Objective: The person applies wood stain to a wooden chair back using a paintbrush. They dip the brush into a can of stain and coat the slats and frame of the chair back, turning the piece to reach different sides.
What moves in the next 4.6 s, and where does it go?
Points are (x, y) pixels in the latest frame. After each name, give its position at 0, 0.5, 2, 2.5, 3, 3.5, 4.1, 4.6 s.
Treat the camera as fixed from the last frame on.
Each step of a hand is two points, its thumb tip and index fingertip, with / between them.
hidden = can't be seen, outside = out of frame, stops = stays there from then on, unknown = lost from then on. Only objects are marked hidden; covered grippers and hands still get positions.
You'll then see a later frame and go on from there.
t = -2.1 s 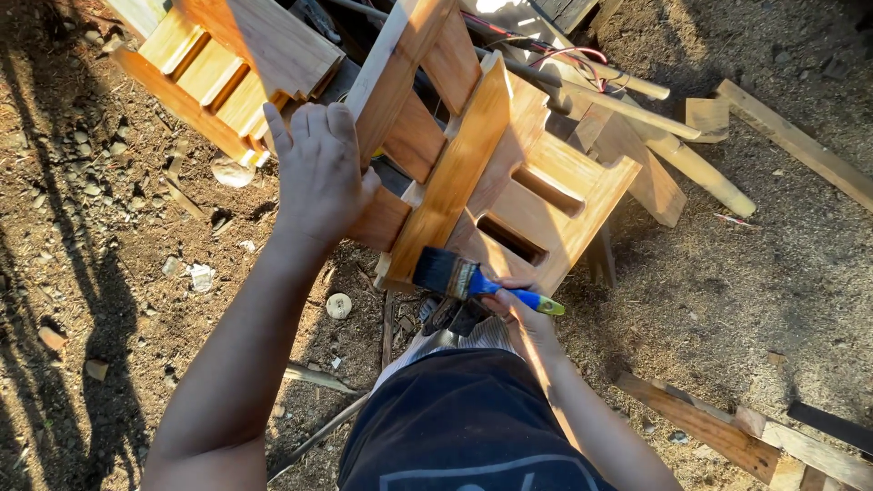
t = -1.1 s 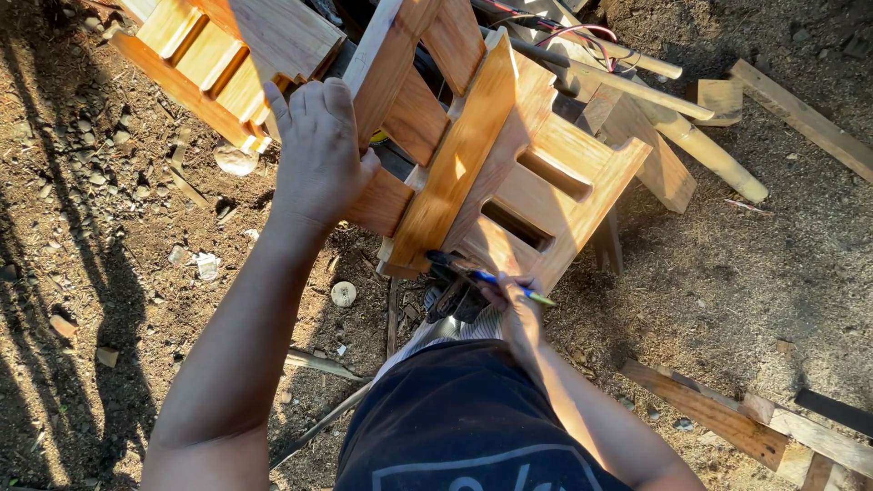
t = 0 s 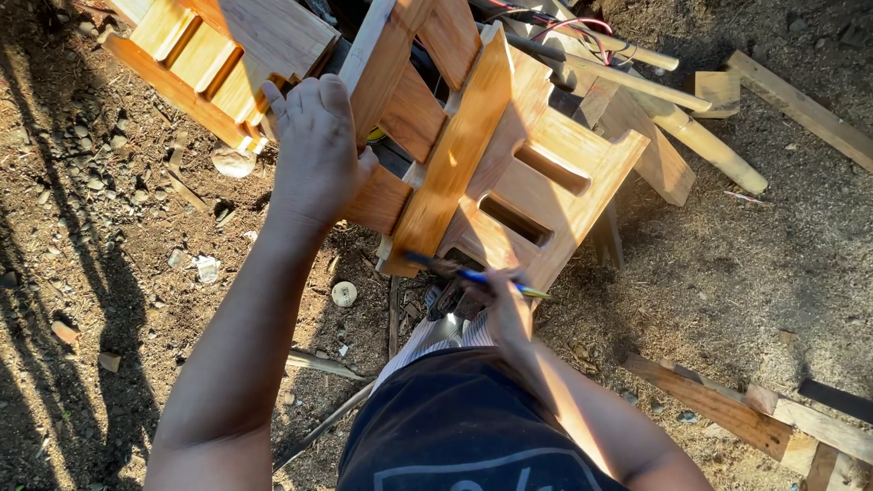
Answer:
blue-handled paintbrush: (471, 276) (460, 283) (522, 237) (530, 212) (547, 187) (613, 112) (596, 55) outside
slatted wooden chair back: (420, 125) (423, 123) (440, 123) (448, 115) (482, 94) (515, 83) (524, 74) (530, 75)
left hand: (370, 151)/(341, 96) (374, 151)/(343, 99) (407, 149)/(369, 115) (406, 122)/(379, 95) (444, 134)/(411, 90) (473, 156)/(453, 76) (497, 151)/(450, 78) (499, 151)/(451, 74)
right hand: (493, 271)/(495, 279) (485, 275)/(489, 284) (553, 228)/(545, 235) (555, 218)/(553, 216) (574, 193)/(564, 190) (638, 123)/(639, 113) (609, 69)/(623, 55) outside

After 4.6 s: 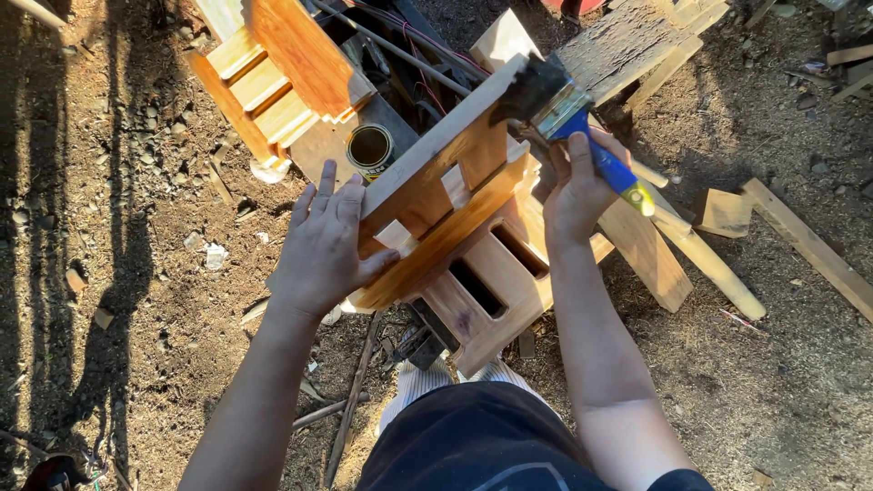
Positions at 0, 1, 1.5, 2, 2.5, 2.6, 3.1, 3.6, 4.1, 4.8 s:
blue-handled paintbrush: (574, 125) (579, 115) (576, 121) (503, 182) (458, 226) (446, 263) (508, 209) (394, 329) (404, 325) (424, 297)
left hand: (395, 256)/(358, 182) (406, 256)/(363, 180) (404, 253)/(360, 176) (410, 253)/(355, 177) (345, 231)/(366, 180) (324, 212)/(363, 180) (321, 217)/(348, 165) (316, 214)/(376, 181) (399, 198)/(391, 178) (420, 213)/(410, 196)
right hand: (581, 139)/(594, 138) (574, 134)/(587, 130) (573, 141)/(582, 140) (504, 201)/(518, 200) (454, 245)/(468, 242) (448, 280)/(464, 278) (508, 220)/(524, 221) (399, 345)/(414, 342) (408, 345)/(419, 341) (422, 314)/(432, 316)

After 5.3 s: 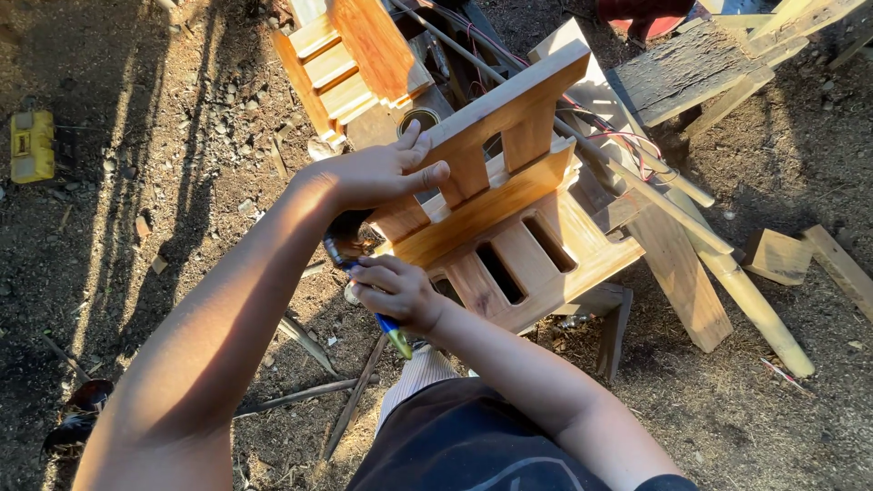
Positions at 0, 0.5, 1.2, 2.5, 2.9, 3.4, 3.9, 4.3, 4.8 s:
blue-handled paintbrush: (360, 280) (404, 264) (354, 289) (425, 278) (403, 283) (408, 263) (429, 242) (419, 245) (413, 272)
slatted wooden chair back: (464, 169) (464, 166) (464, 171) (454, 175) (451, 178) (447, 180) stops
left hand: (441, 175)/(423, 137) (440, 165)/(430, 145) (439, 168)/(429, 140) (406, 187)/(427, 144) (401, 181)/(423, 143) (392, 173)/(417, 138) (387, 162)/(415, 131) (388, 166)/(415, 137) (393, 169)/(417, 135)
right hand: (355, 294)/(355, 292) (398, 293)/(403, 294) (360, 313)/(362, 314) (435, 304)/(432, 303) (411, 309)/(415, 309) (412, 289)/(421, 291) (434, 269)/(438, 268) (422, 267)/(428, 269) (417, 294)/(417, 295)

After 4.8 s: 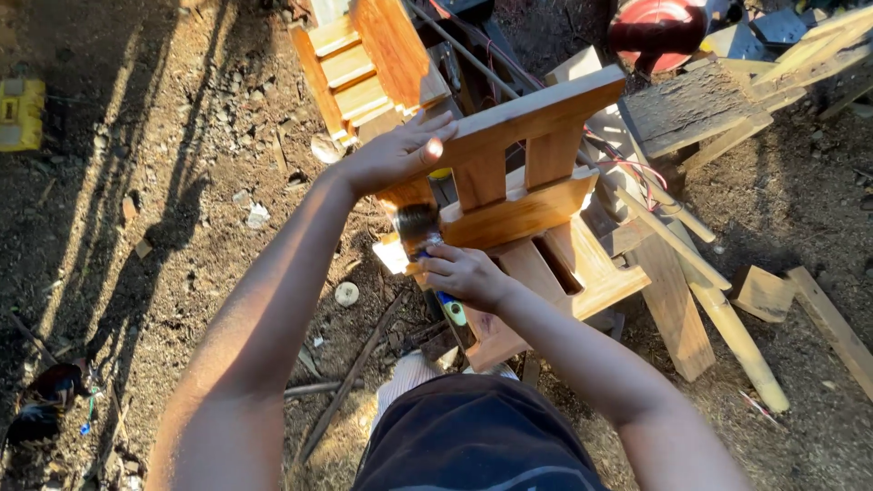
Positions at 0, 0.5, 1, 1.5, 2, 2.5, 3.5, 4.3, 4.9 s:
blue-handled paintbrush: (431, 259) (435, 248) (435, 265) (430, 261) (396, 293) (387, 270) (490, 225) (479, 229) (489, 235)
slatted wooden chair back: (482, 176) (480, 176) (480, 177) (479, 178) (482, 178) (484, 177) (493, 169) (497, 164) (482, 158)
left hand: (437, 150)/(455, 127) (437, 151)/(455, 126) (438, 148)/(456, 126) (437, 149)/(455, 129) (442, 151)/(459, 129) (444, 154)/(461, 131) (438, 156)/(458, 127) (415, 147)/(464, 142) (413, 163)/(466, 138)
right hand: (433, 281)/(433, 282) (434, 251)/(431, 249) (438, 283)/(436, 283) (433, 278)/(431, 276) (402, 313)/(393, 305) (382, 279)/(375, 271) (477, 228)/(486, 223) (471, 242)/(478, 234) (475, 242)/(483, 231)

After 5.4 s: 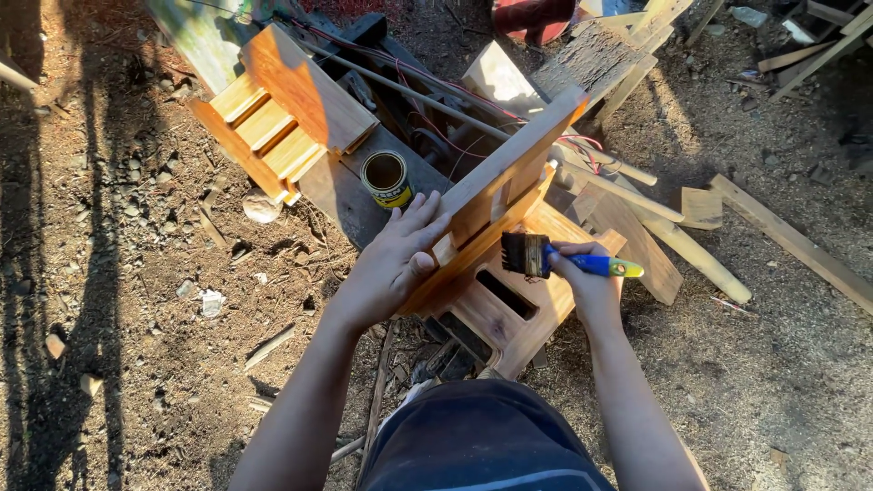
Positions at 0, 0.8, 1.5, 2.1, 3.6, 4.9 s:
blue-handled paintbrush: (559, 259) (544, 230) (574, 230) (600, 153) (541, 226) (631, 255)
slatted wooden chair back: (475, 222) (480, 210) (483, 207) (492, 209) (491, 208) (490, 220)
left hand: (431, 260)/(447, 211) (432, 256)/(444, 207) (441, 262)/(444, 205) (439, 268)/(442, 214) (427, 255)/(436, 208) (435, 230)/(430, 198)
right hand: (555, 257)/(565, 252) (539, 234)/(544, 227) (578, 228)/(588, 231) (594, 155)/(602, 145) (531, 236)/(533, 226) (626, 277)/(626, 269)

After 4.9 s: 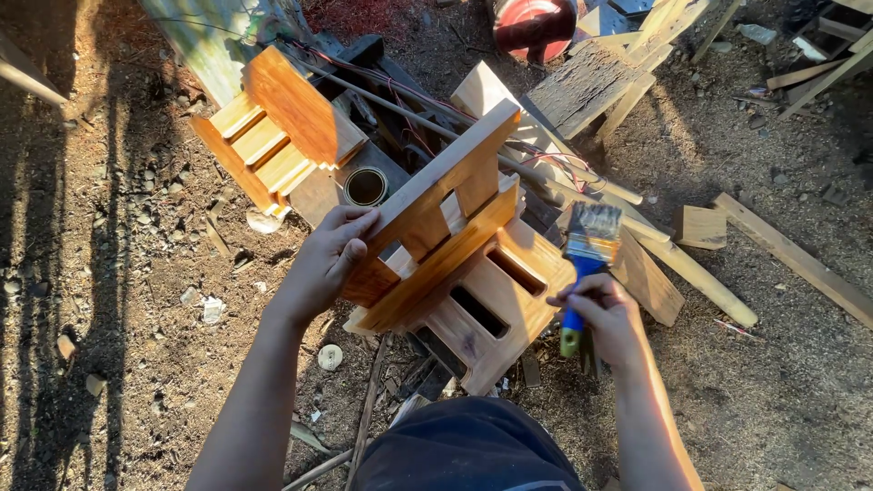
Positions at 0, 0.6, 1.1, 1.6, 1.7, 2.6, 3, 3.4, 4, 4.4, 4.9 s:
blue-handled paintbrush: (585, 273) (523, 224) (531, 208) (519, 236) (512, 228) (462, 219) (492, 233) (499, 229) (619, 202) (622, 187) hidden
slatted wooden chair back: (428, 235) (431, 236) (433, 236) (428, 234) (433, 236) (427, 239) (446, 253) (467, 252) (513, 245) (577, 237) (585, 227)
left hand: (364, 242)/(376, 210) (369, 252)/(375, 203) (380, 269)/(375, 200) (377, 262)/(373, 197) (377, 263)/(376, 196) (325, 324)/(304, 295) (351, 343)/(318, 313) (356, 329)/(337, 311) (397, 415)/(365, 343) (395, 415)/(383, 380) (436, 383)/(448, 367)
right hand: (580, 296)/(581, 287) (529, 242)/(534, 224) (527, 227)/(532, 214) (493, 267)/(502, 262) (470, 260)/(487, 245) (414, 249)/(449, 214) (432, 268)/(478, 212) (458, 272)/(491, 237) (474, 270)/(510, 220) (497, 257)/(524, 220) (540, 269)/(553, 248)

